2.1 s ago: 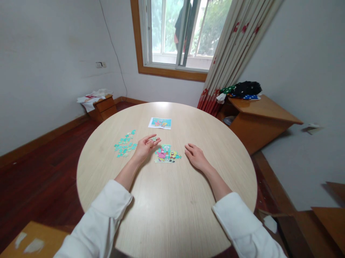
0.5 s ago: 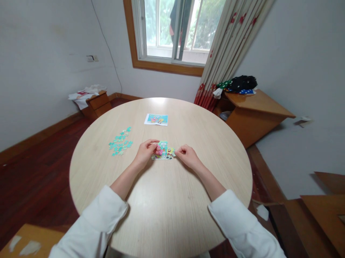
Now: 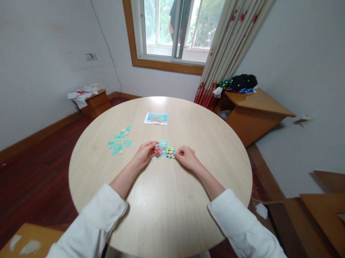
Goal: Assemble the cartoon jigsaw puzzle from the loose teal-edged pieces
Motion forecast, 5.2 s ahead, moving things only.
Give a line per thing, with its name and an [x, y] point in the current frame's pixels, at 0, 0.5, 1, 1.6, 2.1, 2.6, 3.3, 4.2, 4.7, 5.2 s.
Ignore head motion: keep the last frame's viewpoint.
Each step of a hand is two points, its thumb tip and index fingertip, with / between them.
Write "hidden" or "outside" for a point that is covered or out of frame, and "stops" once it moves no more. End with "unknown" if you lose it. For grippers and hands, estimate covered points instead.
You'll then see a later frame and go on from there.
pile of loose teal puzzle pieces: [120, 142] [120, 142] [120, 142] [120, 142] [120, 142] [120, 142] [120, 141] [126, 135] [128, 135] [136, 142]
left hand: [158, 143]/[159, 143] [158, 144]/[158, 144] [157, 145]/[158, 145] [151, 138]/[149, 142] [126, 131]/[119, 139] [108, 133]/[106, 134] [124, 136]/[118, 132] [139, 133]/[134, 128] [139, 133]/[133, 127] [146, 141]/[142, 135]
right hand: [175, 154]/[177, 158] [174, 154]/[177, 159] [174, 155]/[179, 160] [185, 141]/[194, 149] [187, 140]/[195, 147] [186, 140]/[195, 147] [186, 141]/[194, 148] stops

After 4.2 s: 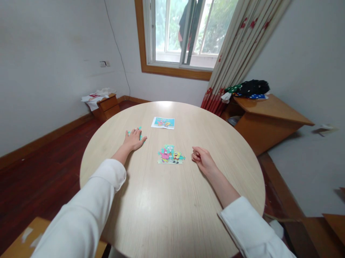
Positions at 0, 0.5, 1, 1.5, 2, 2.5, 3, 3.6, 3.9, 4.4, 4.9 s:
partly assembled cartoon jigsaw puzzle: [170, 156] [170, 156] [170, 156] [171, 156] [185, 155] [189, 157] [188, 156] [188, 156] [188, 156] [187, 157] [190, 158]
pile of loose teal puzzle pieces: [134, 138] [135, 138] [143, 145] [147, 154] [152, 156] [156, 160] stops
small teal puzzle piece: hidden hidden hidden hidden hidden hidden hidden [151, 157] [151, 156] [155, 153] [170, 158]
left hand: [146, 137]/[141, 132] [146, 137]/[140, 130] [153, 145]/[148, 139] [154, 153]/[151, 148] [158, 156]/[157, 154] [157, 150]/[159, 150] [142, 146]/[138, 151] [152, 160]/[153, 159] [153, 157]/[151, 157] [156, 151]/[152, 153] [170, 159]/[166, 162]
right hand: [191, 147]/[200, 154] [191, 148]/[199, 155] [190, 148]/[199, 155] [167, 167]/[165, 155] [180, 162]/[180, 154] [184, 159]/[185, 158] unknown

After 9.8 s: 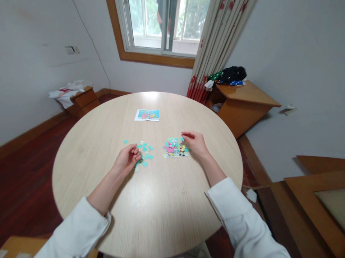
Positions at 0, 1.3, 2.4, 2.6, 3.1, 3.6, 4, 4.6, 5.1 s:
left hand: [137, 146]/[131, 151] [138, 145]/[131, 151] [118, 137]/[113, 143] [123, 140]/[119, 142] [135, 156]/[134, 151] [131, 154]/[136, 152] [132, 153]/[136, 152] [132, 147]/[125, 154] [132, 147]/[126, 154]
right hand: [181, 136]/[181, 134] [185, 137]/[182, 136] [185, 134]/[184, 135] [185, 134]/[184, 135] [185, 135]/[184, 135] [185, 135]/[183, 135] [186, 135]/[183, 133] [157, 152]/[153, 152] [141, 168]/[137, 169]

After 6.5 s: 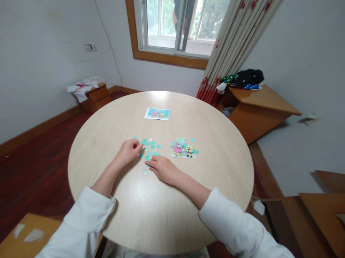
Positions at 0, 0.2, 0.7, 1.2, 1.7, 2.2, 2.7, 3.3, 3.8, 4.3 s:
small teal puzzle piece: hidden hidden [148, 167] [148, 167] [148, 169] [150, 158] [154, 156] [197, 139] [196, 146] [194, 145]
left hand: [143, 144]/[136, 151] [143, 144]/[136, 151] [143, 145]/[136, 151] [148, 149]/[142, 155] [148, 149]/[141, 155] [152, 151]/[144, 160] [156, 157]/[148, 162] [143, 139]/[134, 148] stops
right hand: [149, 168]/[145, 166] [150, 168]/[146, 167] [151, 169]/[147, 167] [151, 169]/[147, 167] [152, 170]/[148, 169] [152, 162]/[152, 160] [151, 160]/[150, 156] [195, 141]/[195, 139] [195, 146]/[195, 145] [194, 147]/[195, 146]

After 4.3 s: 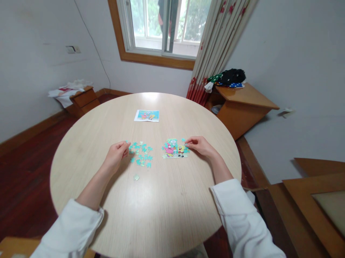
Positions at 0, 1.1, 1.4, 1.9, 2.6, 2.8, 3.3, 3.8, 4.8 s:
left hand: [132, 144]/[123, 152] [132, 144]/[123, 152] [131, 143]/[122, 152] [130, 143]/[122, 152] [122, 142]/[120, 142] [118, 140]/[116, 139] [130, 147]/[130, 148] [128, 151]/[127, 150] [134, 146]/[130, 143]
right hand: [185, 146]/[185, 145] [185, 146]/[186, 145] [186, 145]/[186, 145] [187, 145]/[187, 146] [190, 138]/[191, 138] [189, 138]/[190, 139] [188, 138]/[189, 139] [188, 138]/[189, 139] [185, 139]/[185, 140]

